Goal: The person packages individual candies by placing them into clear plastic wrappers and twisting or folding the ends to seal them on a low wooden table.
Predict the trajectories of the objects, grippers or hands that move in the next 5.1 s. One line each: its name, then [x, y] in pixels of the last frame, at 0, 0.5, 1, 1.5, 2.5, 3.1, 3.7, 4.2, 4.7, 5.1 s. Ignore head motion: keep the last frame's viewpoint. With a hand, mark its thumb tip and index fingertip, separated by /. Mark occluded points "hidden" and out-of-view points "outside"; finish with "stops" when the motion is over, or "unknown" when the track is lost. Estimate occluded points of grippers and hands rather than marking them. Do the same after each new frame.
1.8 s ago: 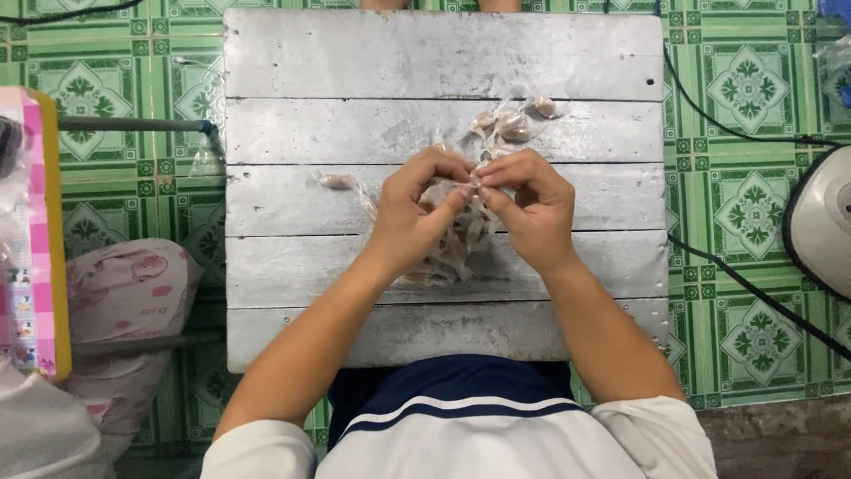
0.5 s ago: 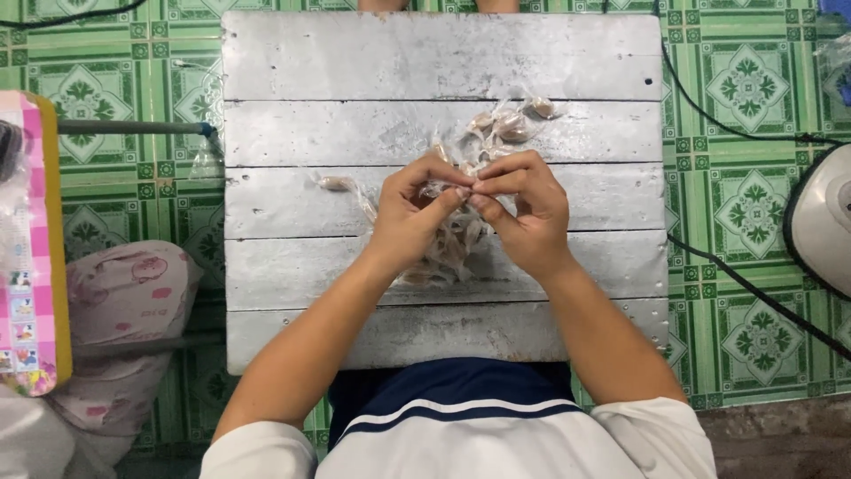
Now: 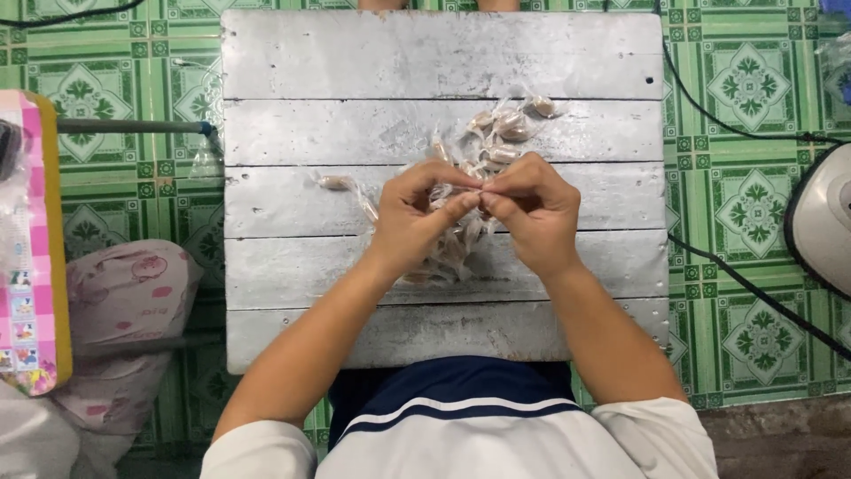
tan candy in clear wrapper: [476, 194] [472, 193] [476, 199] [463, 206] [459, 191] [455, 188] [458, 195] [458, 198] [475, 202] [448, 194]
left hand: [481, 201]/[477, 185] [469, 192]/[464, 188] [470, 195]/[466, 188] [458, 198]/[453, 196] [452, 184]/[448, 178] [445, 169]/[444, 167] [452, 189]/[448, 183] [456, 182]/[451, 186] [461, 202]/[454, 198] [442, 170]/[426, 196]
right hand: [483, 194]/[489, 189] [470, 202]/[478, 190] [517, 174]/[491, 180] [472, 212]/[473, 233] [459, 204]/[469, 209] [459, 219]/[472, 194] [462, 213]/[471, 225] [466, 211]/[475, 220] [493, 196]/[500, 215] [455, 211]/[460, 219]

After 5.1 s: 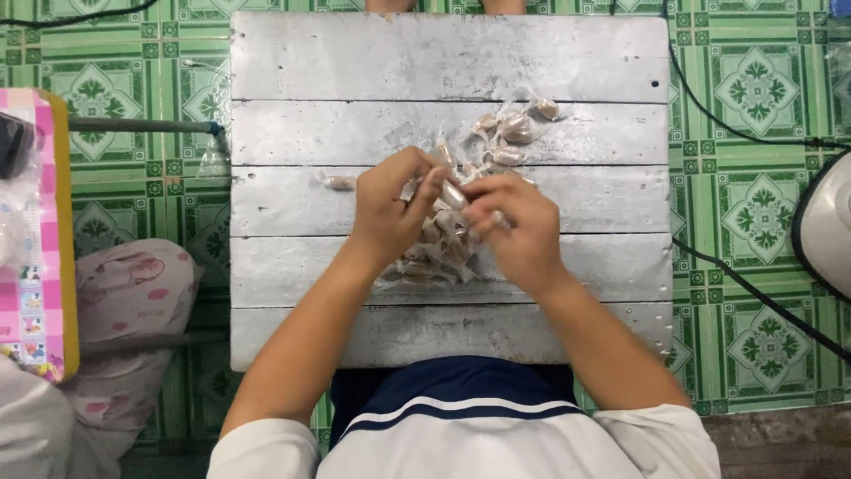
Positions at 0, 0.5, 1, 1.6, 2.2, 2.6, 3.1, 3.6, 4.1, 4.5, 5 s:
tan candy in clear wrapper: [453, 194] [459, 200] [460, 202] [448, 205] [443, 208] [463, 210] [450, 205] [445, 205] [463, 198] [463, 194] [465, 186]
left hand: [448, 170]/[432, 195] [456, 185]/[432, 208] [451, 170]/[437, 199] [443, 163]/[434, 204] [443, 164]/[426, 201] [464, 188]/[439, 213] [451, 167]/[436, 200] [446, 167]/[427, 199] [457, 173]/[445, 202] [460, 178]/[445, 195] [460, 174]/[442, 194]
right hand: [460, 211]/[465, 219] [473, 197]/[482, 218] [472, 205]/[478, 220] [451, 213]/[460, 219] [453, 220]/[459, 222] [475, 203]/[487, 224] [455, 216]/[466, 226] [452, 207]/[464, 227] [472, 198]/[486, 217] [477, 193]/[488, 186] [462, 200]/[469, 183]

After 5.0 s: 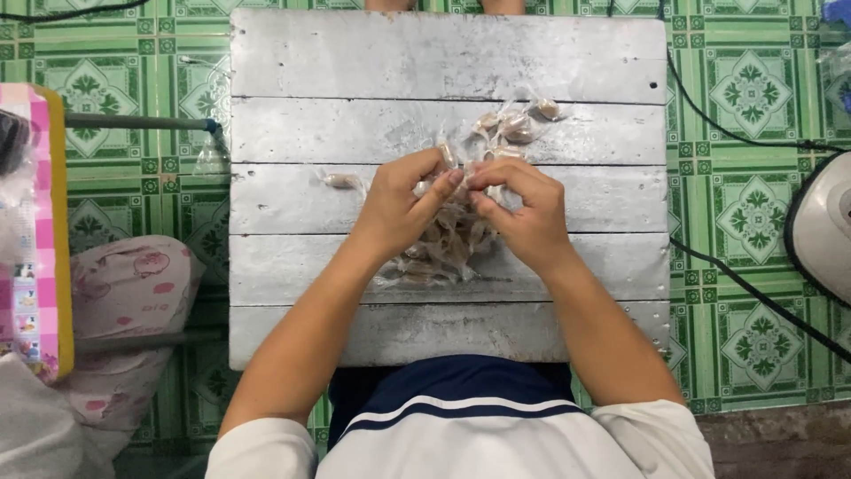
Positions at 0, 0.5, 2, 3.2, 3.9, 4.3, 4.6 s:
tan candy in clear wrapper: [465, 184] [519, 142] [527, 145] stops
tan candy in clear wrapper: hidden hidden [485, 189] [468, 190] [480, 203] [456, 199] [479, 197]
left hand: [461, 171]/[441, 191] [450, 160]/[438, 140] [473, 190]/[478, 180] [451, 177]/[453, 188] [470, 190]/[465, 204] [447, 168]/[444, 195] [463, 181]/[459, 198]
right hand: [461, 197]/[468, 181] [505, 153]/[516, 143] [475, 197]/[492, 183] [479, 200]/[483, 220] [491, 197]/[499, 215] [455, 221]/[461, 216] [487, 199]/[489, 217]

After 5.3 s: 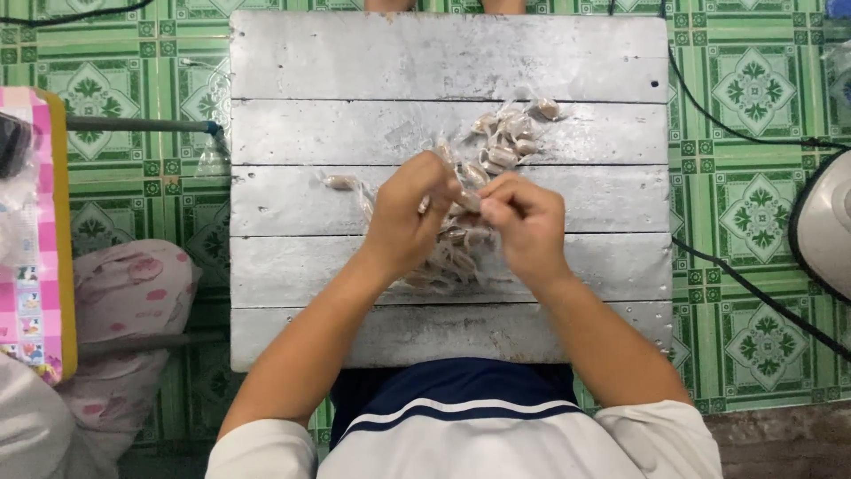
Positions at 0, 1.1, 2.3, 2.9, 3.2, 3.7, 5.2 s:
tan candy in clear wrapper: [469, 201] [507, 154] hidden hidden hidden hidden hidden
left hand: [460, 178]/[447, 204] [464, 176]/[444, 180] [461, 188]/[450, 142] [445, 160]/[441, 167] [457, 179]/[451, 159] [448, 168]/[430, 172] [471, 187]/[463, 172]
right hand: [479, 200]/[486, 217] [500, 166]/[512, 152] [469, 179]/[474, 168] [467, 187]/[479, 182] [473, 189]/[485, 190] [476, 193]/[481, 183] [485, 182]/[489, 181]

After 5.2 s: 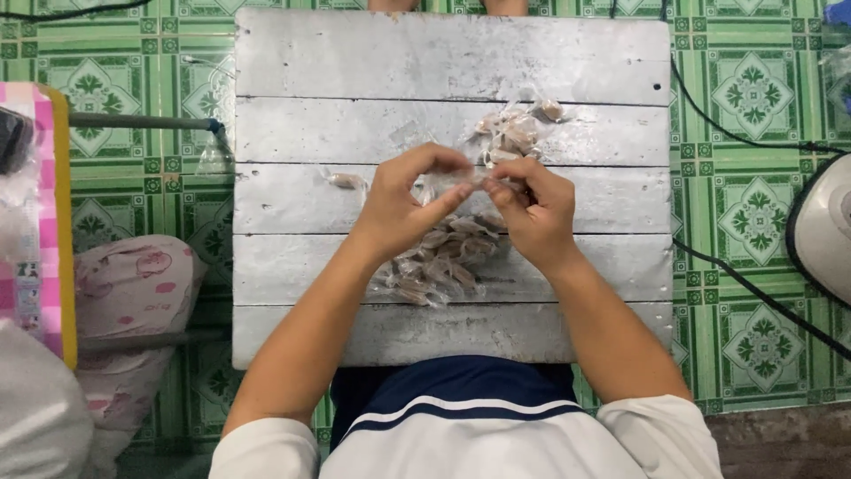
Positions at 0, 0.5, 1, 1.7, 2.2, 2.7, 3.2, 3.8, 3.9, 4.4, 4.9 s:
tan candy in clear wrapper: [476, 178] [479, 184] [479, 189] [478, 178] [479, 181] [483, 183] [476, 192] [476, 206] [476, 205] [473, 223] [482, 189]
left hand: [473, 185]/[465, 169] [473, 178]/[467, 176] [473, 186]/[469, 180] [473, 183]/[474, 179] [469, 185]/[469, 183] [474, 188]/[476, 173] [473, 185]/[479, 184] [478, 196]/[473, 189] [479, 193]/[474, 189] [479, 213]/[477, 210] [492, 206]/[480, 168]
right hand: [486, 180]/[490, 179] [486, 180]/[490, 184] [487, 184]/[490, 185] [483, 184]/[490, 181] [481, 186]/[490, 177] [492, 186]/[494, 179] [486, 198]/[492, 192] [481, 213]/[485, 211] [478, 218]/[483, 211] [474, 230]/[475, 215] [472, 206]/[491, 188]

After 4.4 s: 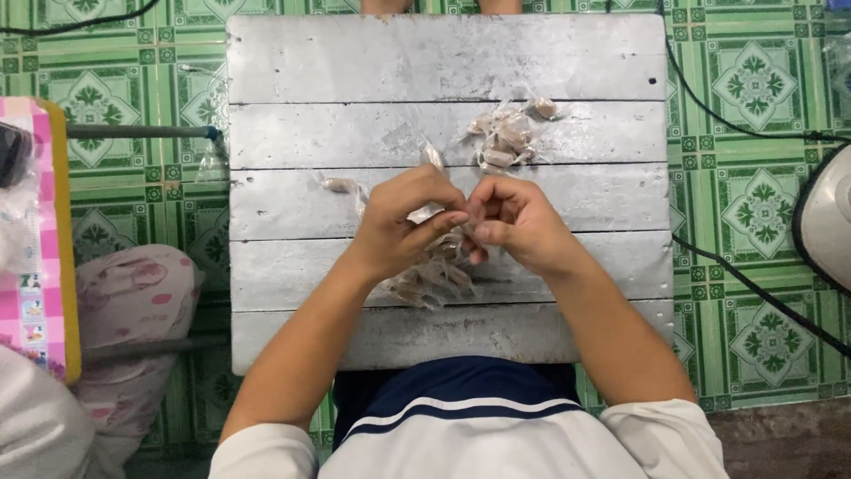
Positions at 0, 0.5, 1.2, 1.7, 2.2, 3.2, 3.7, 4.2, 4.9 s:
tan candy in clear wrapper: [467, 224] [475, 189] [451, 175] [451, 176] [473, 170] [466, 187] [470, 183] [469, 192] [466, 199]
left hand: [471, 213]/[469, 210] [485, 206]/[471, 168] [454, 178]/[445, 163] [450, 174]/[435, 142] [467, 154]/[461, 161] [457, 161]/[446, 175] [459, 165]/[447, 180] [453, 160]/[447, 188] [456, 165]/[449, 190]
right hand: [468, 230]/[470, 215] [467, 206]/[485, 188] [450, 191]/[472, 215] [455, 188]/[471, 184] [476, 182]/[490, 182] [468, 197]/[486, 211] [486, 181]/[485, 220] [480, 214]/[483, 212] [467, 215]/[475, 217]

